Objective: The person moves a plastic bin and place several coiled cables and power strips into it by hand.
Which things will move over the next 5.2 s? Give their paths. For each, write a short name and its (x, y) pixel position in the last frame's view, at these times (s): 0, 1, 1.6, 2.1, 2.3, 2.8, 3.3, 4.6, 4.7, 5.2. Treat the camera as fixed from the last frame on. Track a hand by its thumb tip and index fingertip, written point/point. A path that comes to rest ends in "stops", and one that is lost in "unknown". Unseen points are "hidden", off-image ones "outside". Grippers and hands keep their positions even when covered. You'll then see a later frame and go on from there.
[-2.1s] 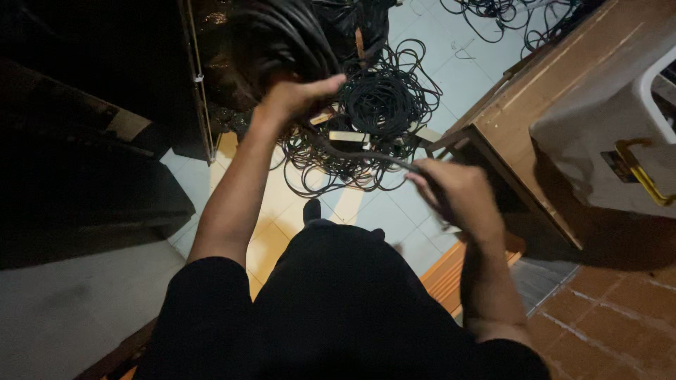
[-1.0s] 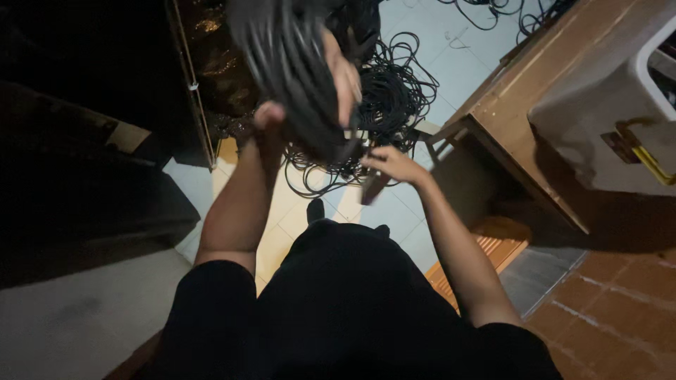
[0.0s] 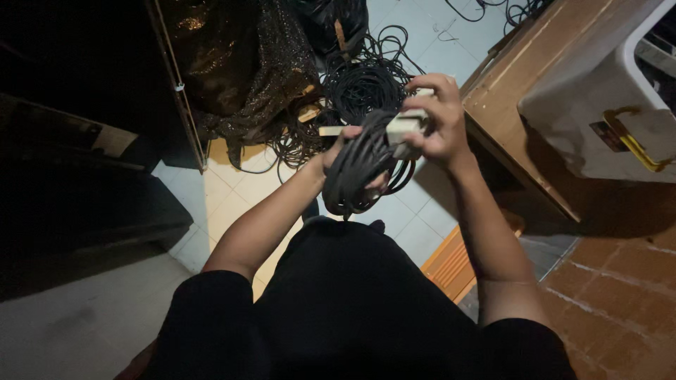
tightly coiled black cable with white power strip: (368, 160) (357, 137) (395, 141) (447, 146) (473, 141) (638, 62) outside outside outside outside
left hand: (352, 125)/(395, 151) (300, 94)/(346, 119) (366, 97)/(416, 123) (451, 104)/(458, 128) (503, 112)/(499, 105) outside outside outside outside outside
right hand: (402, 139)/(403, 111) (443, 125)/(396, 121) (488, 150)/(436, 127) (560, 153)/(520, 134) (589, 147)/(549, 127) outside outside outside outside outside

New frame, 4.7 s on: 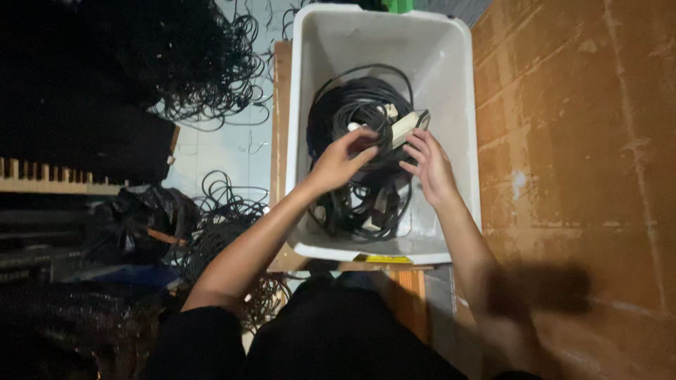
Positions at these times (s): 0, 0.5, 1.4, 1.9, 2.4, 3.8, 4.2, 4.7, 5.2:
wide black cable coil with four-socket power strip: (222, 239) (222, 239) (222, 239) (222, 239) (222, 239) (244, 286) (219, 293) (223, 292) (254, 273)
left hand: (373, 152)/(373, 138) (267, 300)/(267, 281) outside outside outside outside outside outside/(130, 373) outside
right hand: (430, 136)/(415, 132) (337, 254)/(325, 249) outside outside (169, 318)/(173, 313) (146, 326)/(148, 340) outside outside outside/(236, 342)

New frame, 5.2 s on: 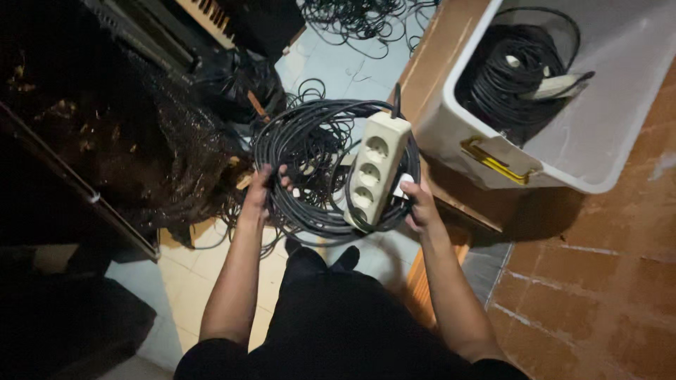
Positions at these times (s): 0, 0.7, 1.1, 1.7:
wide black cable coil with four-socket power strip: (338, 169) (421, 124) (517, 96) (556, 68)
left hand: (266, 164)/(281, 168) (390, 96)/(378, 82) (492, 42)/(480, 20) (551, 23)/(541, 1)
right hand: (404, 185)/(398, 161) (502, 157)/(506, 145) (596, 147)/(604, 138) (617, 104)/(631, 94)

